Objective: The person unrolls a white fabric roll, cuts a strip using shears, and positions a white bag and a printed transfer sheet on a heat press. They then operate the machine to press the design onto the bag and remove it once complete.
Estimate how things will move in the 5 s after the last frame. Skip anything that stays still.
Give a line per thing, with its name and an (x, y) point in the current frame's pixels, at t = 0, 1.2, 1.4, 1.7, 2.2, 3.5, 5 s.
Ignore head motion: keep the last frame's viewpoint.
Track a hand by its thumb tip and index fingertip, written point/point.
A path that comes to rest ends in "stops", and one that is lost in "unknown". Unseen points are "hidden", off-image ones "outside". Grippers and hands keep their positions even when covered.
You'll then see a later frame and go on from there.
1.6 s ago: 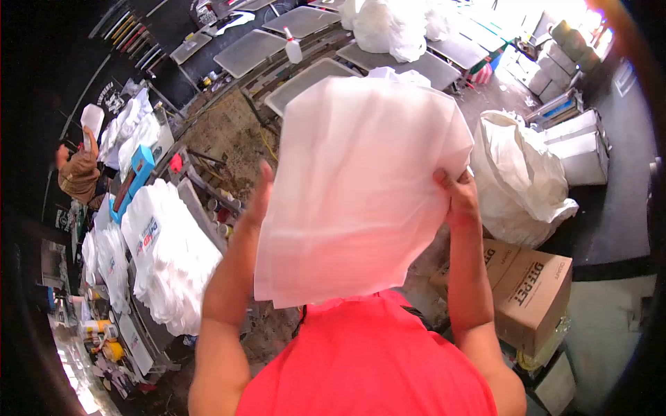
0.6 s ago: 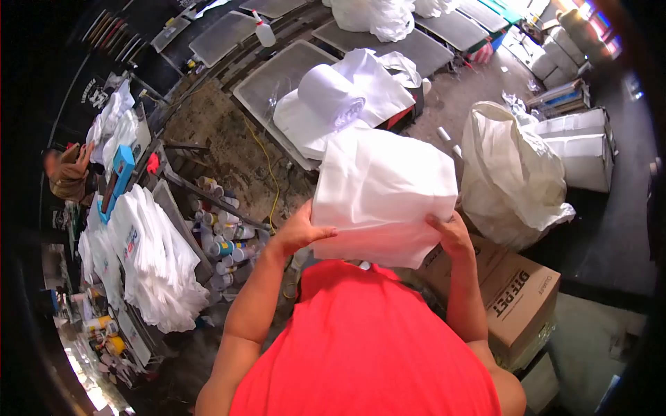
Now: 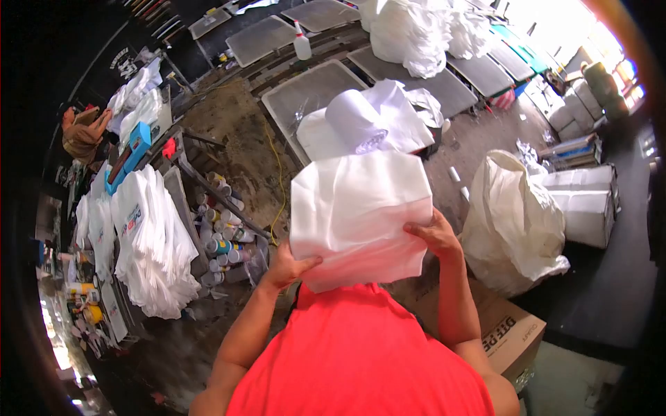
stack of plain white tote bags: (360, 218) (221, 175) (208, 174) (241, 72) (366, 14) (354, 137) (359, 128)
smaller white fabric roll: (357, 122) (350, 121) (354, 118) (373, 86) (486, 69) (380, 111) (394, 108)
left hand: (319, 257)/(315, 233) (186, 199)/(182, 202) (174, 199)/(169, 201) (205, 57)/(190, 66) outside (319, 155)/(314, 154) (363, 141)/(341, 123)
right hand: (406, 223)/(406, 205) (363, 135)/(336, 111) (371, 130)/(347, 115) (390, 77)/(387, 66) (486, 65)/(480, 61) (385, 95)/(384, 82) (398, 90)/(397, 72)

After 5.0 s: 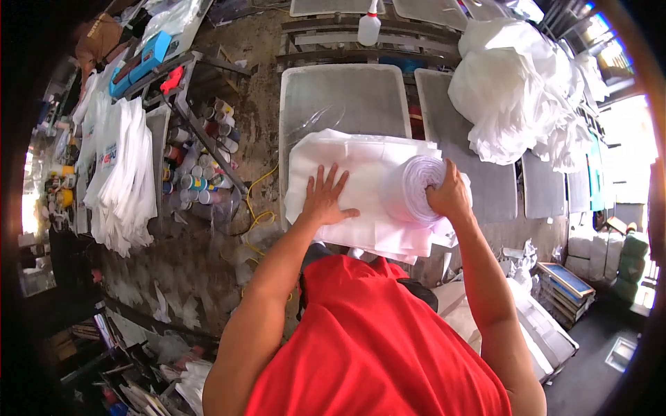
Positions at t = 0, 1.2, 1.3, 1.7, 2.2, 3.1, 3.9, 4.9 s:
left hand: (354, 210)/(344, 172) (298, 202)/(281, 195) (296, 201)/(283, 194) (340, 205)/(333, 204) (334, 212)/(325, 190) (330, 244)/(323, 214) (339, 243)/(339, 213) (275, 254)/(260, 235)
right hand: (432, 185)/(451, 156) (359, 248)/(361, 218) (358, 245)/(360, 219) (357, 215)/(357, 206) (354, 212)/(355, 176) (345, 209)/(345, 163) (338, 200)/(347, 158) (314, 167)/(328, 136)

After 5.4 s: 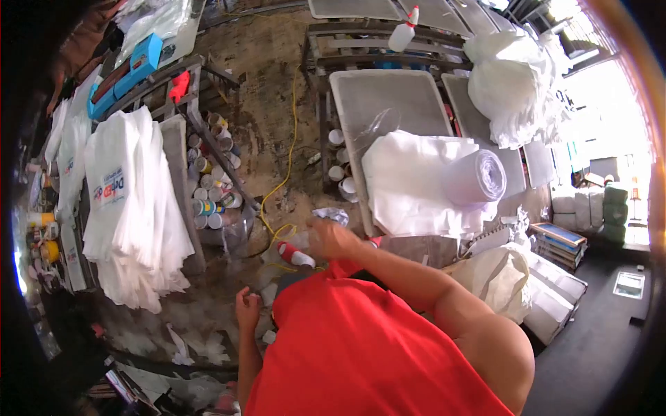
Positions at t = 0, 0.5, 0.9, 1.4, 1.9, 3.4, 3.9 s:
left hand: (254, 292)/(248, 285) (232, 209)/(236, 203) (232, 98)/(234, 97) (230, 23)/(232, 26) outside outside outside
right hand: (315, 239)/(314, 219) (313, 178)/(326, 162) (293, 76)/(304, 78) outside/(334, 5) outside outside outside

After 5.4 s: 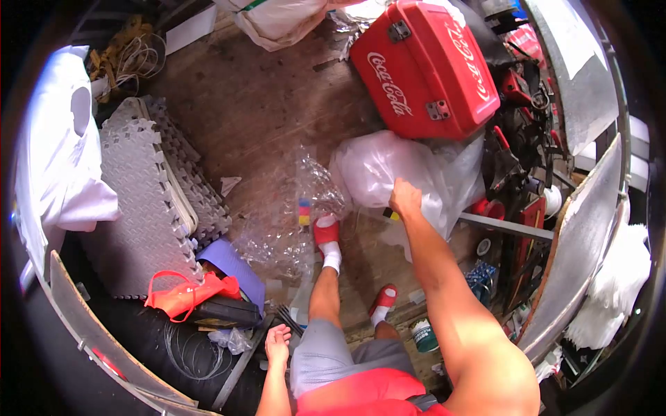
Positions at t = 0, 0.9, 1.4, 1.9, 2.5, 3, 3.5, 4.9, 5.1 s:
large white fabric strip roll: (377, 170) (385, 298) hidden hidden (442, 275) (435, 329) (545, 374) (339, 196) (339, 196)
translucent white plastic bag: (406, 179) (481, 364) (514, 387) (482, 372) (549, 390) hidden hidden hidden hidden
left hand: (278, 327)/(283, 323) (327, 322)/(337, 297) (490, 330)/(479, 313) (489, 326)/(474, 314) (543, 349)/(523, 353) (571, 376)/(539, 387) unknown
right hand: (395, 195)/(399, 185) (465, 385)/(467, 370) (483, 397)/(487, 390) (476, 345)/(484, 325) (451, 390)/(453, 377) (435, 383)/(433, 375) (447, 384)/(446, 375) unknown

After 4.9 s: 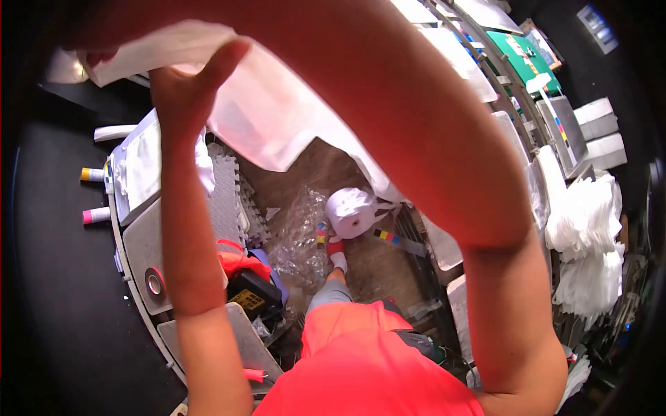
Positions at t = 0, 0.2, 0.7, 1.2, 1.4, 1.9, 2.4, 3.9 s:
translucent white plastic bag: (265, 104) (252, 98) (356, 155) (388, 189) (358, 164) stops
left hand: (238, 31)/(205, 17) (211, 70)/(209, 62) (306, 185)/(300, 184) (300, 250)/(299, 253) (302, 250)/(301, 252) (303, 247)/(304, 248) (306, 254)/(305, 255) (306, 256)/(305, 259)

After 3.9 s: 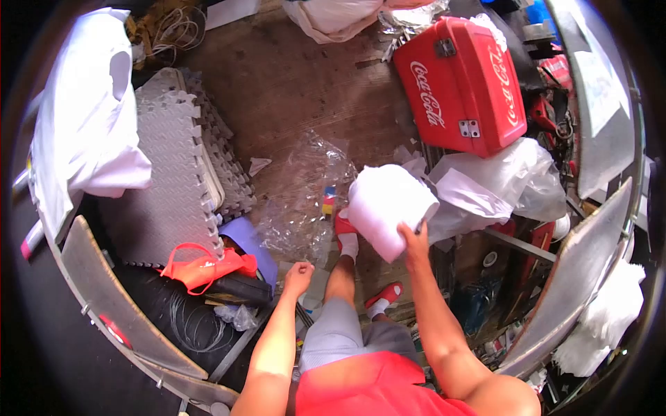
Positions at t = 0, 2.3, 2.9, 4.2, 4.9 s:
large white fabric strip roll: (390, 210) outside outside outside outside
left hand: (311, 263)/(307, 261) outside (531, 410)/(531, 404) outside outside
right hand: (401, 223)/(418, 213) outside outside outside outside

